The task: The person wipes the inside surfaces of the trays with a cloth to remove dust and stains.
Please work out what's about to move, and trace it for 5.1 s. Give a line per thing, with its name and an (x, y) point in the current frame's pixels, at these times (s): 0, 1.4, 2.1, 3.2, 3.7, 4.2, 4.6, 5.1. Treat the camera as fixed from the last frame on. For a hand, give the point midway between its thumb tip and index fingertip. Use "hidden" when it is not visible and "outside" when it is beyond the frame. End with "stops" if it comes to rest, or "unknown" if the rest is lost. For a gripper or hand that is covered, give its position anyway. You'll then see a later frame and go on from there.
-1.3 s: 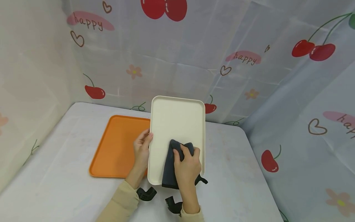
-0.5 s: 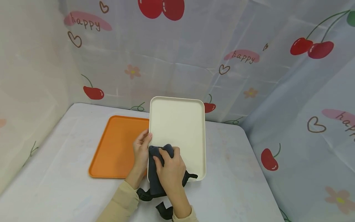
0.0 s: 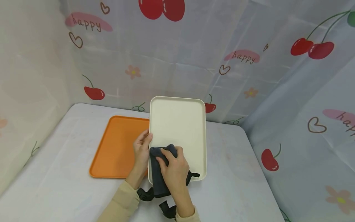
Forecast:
dark gray cloth: (166, 171) (198, 168) (195, 170) (170, 176) (162, 178) (166, 177) (182, 175) (199, 174)
right hand: (160, 153) (199, 152) (197, 153) (167, 158) (157, 161) (161, 160) (178, 157) (198, 157)

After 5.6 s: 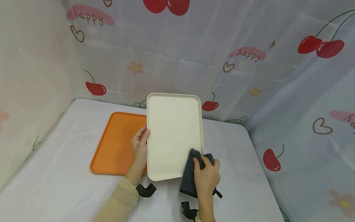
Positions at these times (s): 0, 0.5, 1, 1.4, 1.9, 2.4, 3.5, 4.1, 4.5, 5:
dark gray cloth: (197, 173) (194, 175) (182, 177) (171, 181) (165, 183) (164, 186) (187, 185) (206, 185) (207, 183) (220, 178)
right hand: (199, 157) (195, 158) (180, 160) (167, 162) (158, 166) (156, 171) (181, 169) (202, 168) (204, 166) (222, 161)

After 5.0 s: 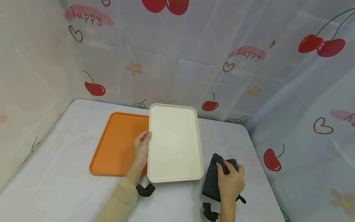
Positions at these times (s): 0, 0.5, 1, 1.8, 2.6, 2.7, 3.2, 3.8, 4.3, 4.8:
cream rectangular tray: (175, 142) (180, 148) (182, 147) (188, 152) stops
dark gray cloth: (220, 178) (217, 177) (214, 175) (212, 174) (210, 176) (209, 176) stops
left hand: (153, 131) (159, 135) (161, 135) (135, 126) (100, 131) (102, 131) (103, 136) (104, 136) (107, 132) (103, 132)
right hand: (223, 162) (221, 161) (218, 160) (215, 159) (212, 160) (211, 161) stops

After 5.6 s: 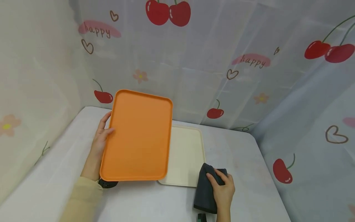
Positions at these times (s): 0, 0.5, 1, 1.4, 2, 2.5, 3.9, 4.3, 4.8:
orange rectangular tray: (138, 136) (149, 140) (155, 142) (159, 144) (163, 147) (164, 146) (171, 152) stops
dark gray cloth: (211, 188) (212, 186) (210, 150) (196, 130) (194, 131) (189, 130) (164, 129) stops
left hand: (114, 119) (122, 123) (130, 126) (135, 127) (140, 130) (141, 130) (149, 134) stops
right hand: (213, 171) (216, 168) (213, 133) (199, 114) (198, 113) (192, 112) (160, 111) (160, 110) (162, 112)

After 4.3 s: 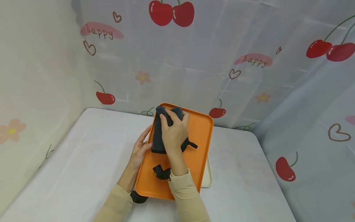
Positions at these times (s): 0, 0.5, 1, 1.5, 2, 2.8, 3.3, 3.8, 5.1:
orange rectangular tray: (176, 152) (176, 152) (174, 150) (169, 148) (166, 146) (167, 145) (168, 145) (170, 146) (166, 145)
dark gray cloth: (168, 129) (170, 131) (176, 133) (189, 136) (196, 138) (190, 138) (172, 136) (159, 137) (175, 141)
left hand: (154, 134) (154, 134) (151, 133) (145, 131) (143, 131) (143, 131) (144, 130) (146, 130) (142, 130)
right hand: (165, 111) (167, 113) (175, 115) (192, 117) (199, 119) (192, 120) (173, 118) (156, 118) (174, 124)

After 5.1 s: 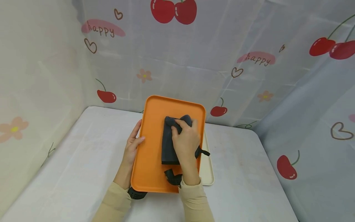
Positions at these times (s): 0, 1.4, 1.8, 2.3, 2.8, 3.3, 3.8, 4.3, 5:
dark gray cloth: (177, 140) (194, 145) (187, 146) (170, 144) (157, 145) (159, 146) (167, 148) (186, 149) (192, 149)
right hand: (176, 122) (197, 127) (189, 128) (169, 126) (154, 127) (155, 128) (164, 130) (187, 130) (194, 131)

